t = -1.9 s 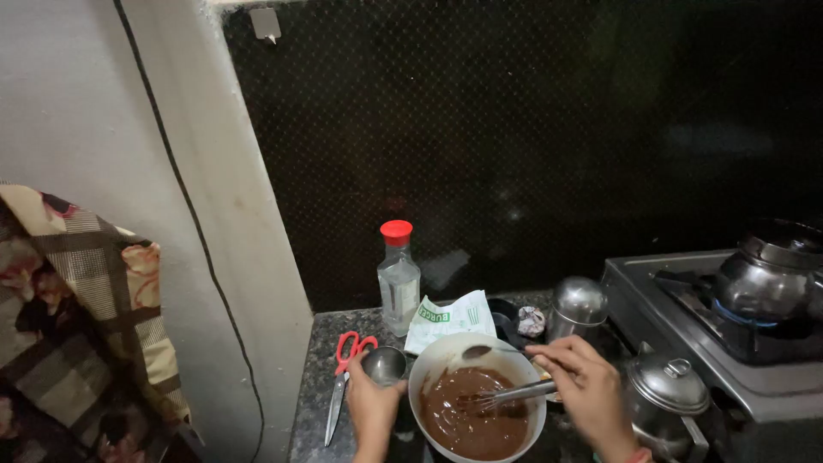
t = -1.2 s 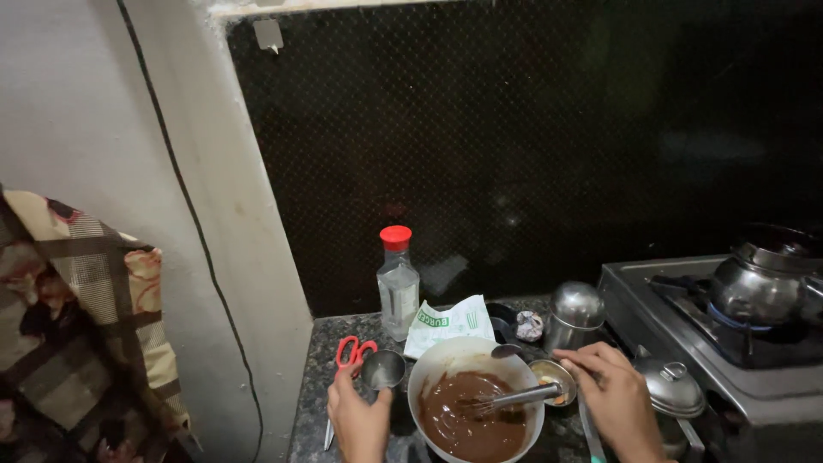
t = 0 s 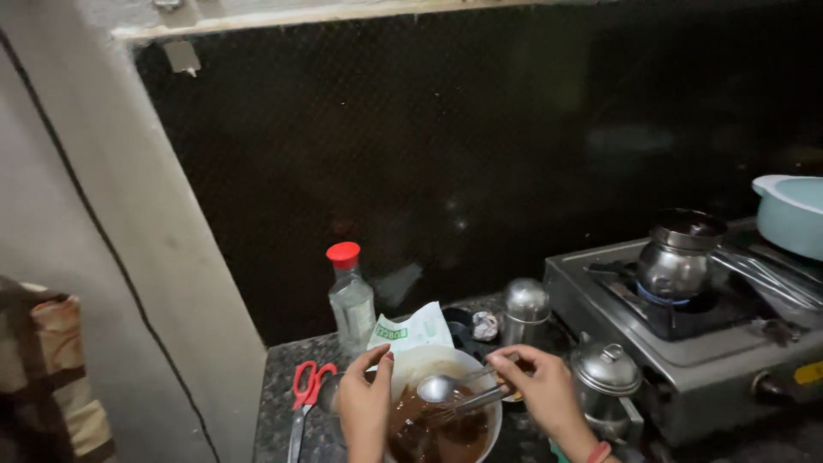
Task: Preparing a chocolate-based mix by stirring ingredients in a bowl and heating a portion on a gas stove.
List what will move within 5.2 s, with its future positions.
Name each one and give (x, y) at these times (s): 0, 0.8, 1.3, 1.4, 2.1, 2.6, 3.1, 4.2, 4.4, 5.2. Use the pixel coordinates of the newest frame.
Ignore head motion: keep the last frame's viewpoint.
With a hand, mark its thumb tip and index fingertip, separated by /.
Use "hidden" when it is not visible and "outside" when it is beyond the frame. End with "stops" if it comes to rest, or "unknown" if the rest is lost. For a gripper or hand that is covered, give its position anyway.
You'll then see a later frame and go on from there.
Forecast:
steel spoon: (471, 377) (683, 254) outside outside (800, 230) (769, 246) (780, 246) (779, 226) (766, 232) (739, 240)
steel wire tongs: (765, 278) (765, 278) (765, 278) (765, 278) (765, 278) (720, 276) (721, 284) (789, 317) (766, 325) (655, 320)
left hand: (387, 357)/(385, 347) (600, 247)/(580, 223) (810, 268)/(789, 251) outside/(820, 263) (789, 264)/(760, 266) (762, 282)/(739, 286) (776, 305)/(737, 294) (775, 299)/(781, 308) (749, 301)/(753, 314) (635, 299)/(647, 309)
right hand: (495, 358)/(492, 358) (746, 236)/(730, 243) outside outside outside (814, 237)/(805, 244) outside outside outside/(814, 224) (802, 224)/(784, 230)

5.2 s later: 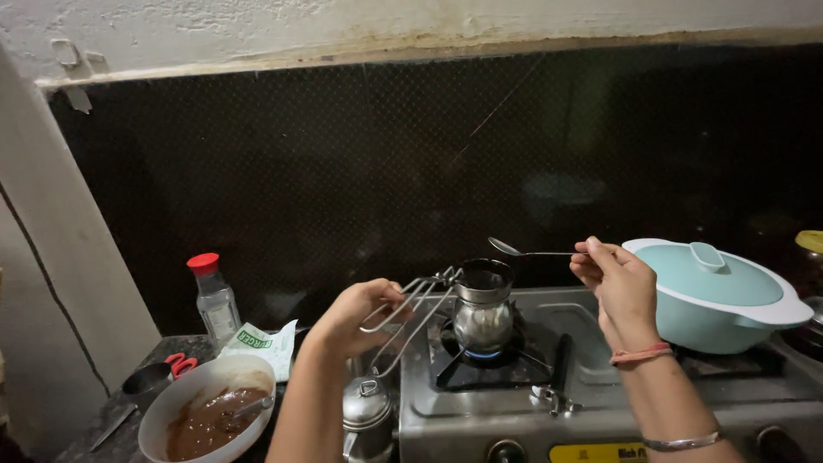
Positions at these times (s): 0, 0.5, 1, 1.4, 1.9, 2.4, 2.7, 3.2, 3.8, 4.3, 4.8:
steel spoon: (540, 253) (535, 253) (529, 252) (526, 253) (516, 269) (523, 268) (513, 265) (502, 262) (512, 269) (504, 262) (509, 250)
steel wire tongs: (411, 313) (396, 314) (404, 318) (407, 312) (411, 313) (414, 310) (419, 301) (417, 289) stops
left hand: (394, 291)/(400, 301) (376, 294)/(378, 296) (389, 286)/(390, 293) (392, 284)/(401, 294) (416, 287)/(412, 330) (418, 291)/(406, 321) (423, 287)/(407, 318) (416, 285)/(391, 308) stops
right hand: (595, 242)/(583, 247) (588, 241)/(578, 247) (583, 238)/(573, 246) (576, 237)/(567, 246) (543, 246)/(540, 255) (539, 243)/(544, 257) (524, 246)/(531, 251) (520, 244)/(513, 250) (532, 243)/(529, 256) (537, 248)/(526, 254) (547, 240)/(536, 242)

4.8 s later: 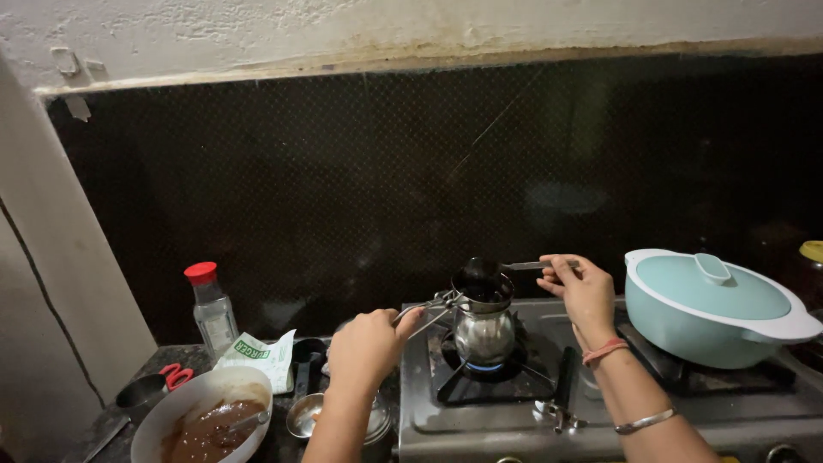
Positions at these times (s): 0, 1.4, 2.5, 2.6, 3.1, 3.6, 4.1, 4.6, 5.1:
steel spoon: (517, 266) (510, 279) (518, 269) (520, 266) (524, 255) (514, 278) (492, 286) (500, 288) (509, 287)
right hand: (557, 257)/(545, 259) (531, 265)/(524, 269) (552, 259)/(540, 263) (556, 257)/(543, 261) (562, 252)/(548, 252) (538, 269)/(532, 271) (498, 284)/(497, 279) (521, 276)/(513, 278) (524, 273)/(519, 273)

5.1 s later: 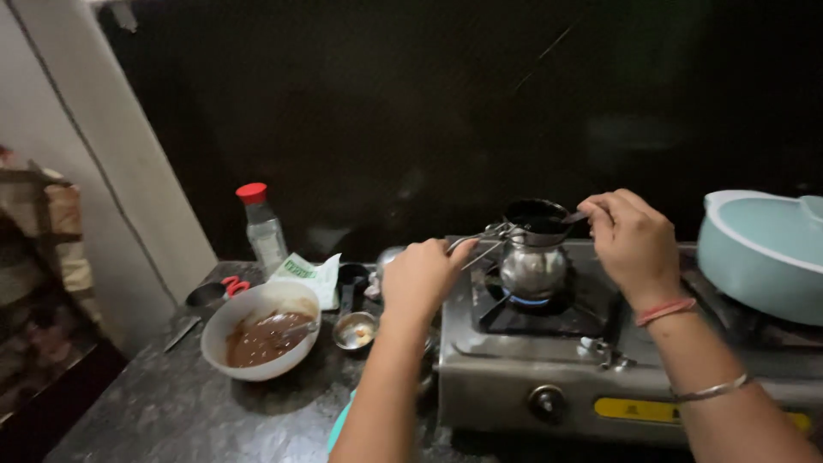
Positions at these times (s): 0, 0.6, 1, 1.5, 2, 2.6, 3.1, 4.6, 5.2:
steel spoon: (572, 217) (563, 232) (564, 225) (546, 220) (569, 206) (565, 215) (551, 214) (586, 222) (594, 196)
steel wire tongs: (476, 246) (479, 252) (479, 248) (483, 245) (490, 246) stops
left hand: (473, 241)/(445, 261) (478, 249)/(451, 270) (476, 249)/(452, 274) (480, 249)/(457, 273) (489, 249)/(464, 277) (491, 248)/(466, 277) (490, 251)/(466, 282) stops
right hand: (592, 203)/(586, 204) (588, 223)/(583, 226) (592, 221)/(588, 224) (577, 222)/(568, 221) (604, 212)/(592, 210) (596, 222)/(589, 224) (581, 215)/(570, 213) (617, 199)/(608, 212) (643, 189)/(626, 195)

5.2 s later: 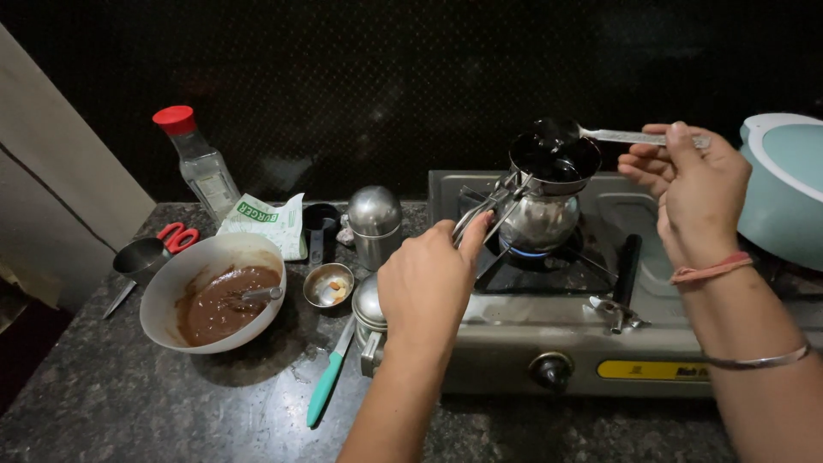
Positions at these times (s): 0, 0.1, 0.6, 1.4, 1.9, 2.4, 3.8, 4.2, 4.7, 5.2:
steel spoon: (617, 135) (622, 131) (606, 150) (610, 150) (597, 163) (599, 171) (629, 153) (647, 175) (665, 217) (638, 306)
steel wire tongs: (489, 207) (489, 207) (490, 209) (492, 208) (489, 217) (486, 216) (497, 218) (496, 251) (493, 311) (479, 410)
small steel bowl of dark chocolate: (554, 161) (554, 161) (554, 161) (554, 161) (554, 161) (554, 161) (575, 168) (579, 191) (590, 239) (564, 326)
left hand: (484, 217)/(453, 252) (484, 217)/(453, 251) (485, 220)/(453, 254) (486, 216)/(453, 249) (482, 219)/(451, 256) (476, 225)/(445, 257) (490, 221)/(462, 251) (484, 253)/(452, 285) (488, 320)/(452, 342) (465, 438)/(428, 442)
right hand: (677, 124)/(652, 132) (684, 117)/(658, 128) (660, 131)/(641, 138) (648, 128)/(629, 135) (632, 110)/(622, 137) (618, 128)/(610, 153) (583, 248)/(595, 253) (545, 338)/(572, 342) (544, 369)/(572, 351) (565, 350)/(556, 343)

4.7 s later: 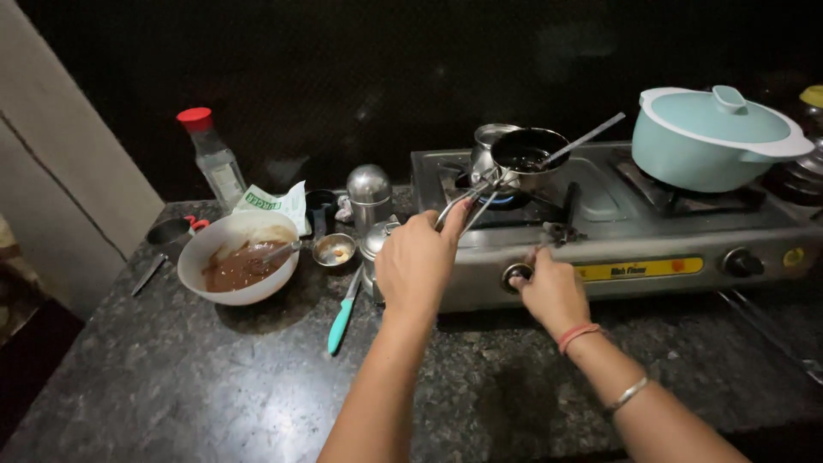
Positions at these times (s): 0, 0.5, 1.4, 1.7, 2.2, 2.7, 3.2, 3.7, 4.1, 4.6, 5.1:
steel spoon: (579, 140) (565, 198) (334, 305) (367, 294) (372, 309) (353, 320) (353, 316) (355, 319) (355, 315) (353, 318) (338, 333)
steel wire tongs: (468, 203) (463, 264) (230, 350) (217, 353) (227, 363) (205, 368) (205, 350) (217, 340) stops
small steel bowl of dark chocolate: (530, 156) (517, 214) (302, 308) (295, 312) (312, 327) (293, 335) stops
left hand: (465, 203)/(441, 236) (456, 274)/(431, 302) (207, 357)/(209, 367) (195, 361)/(199, 369) (203, 369)/(208, 378) (177, 370)/(183, 380) (177, 346)/(182, 362) (192, 330)/(178, 355) stops
right hand: (512, 279)/(532, 264) (529, 275)/(522, 273) (378, 288)/(382, 265) (364, 296)/(367, 278) (365, 302)/(362, 302) (345, 312)/(340, 310) (344, 308)/(340, 308) (341, 313)/(338, 320) (341, 304)/(342, 307) (326, 314)/(331, 322) (308, 314)/(313, 324)

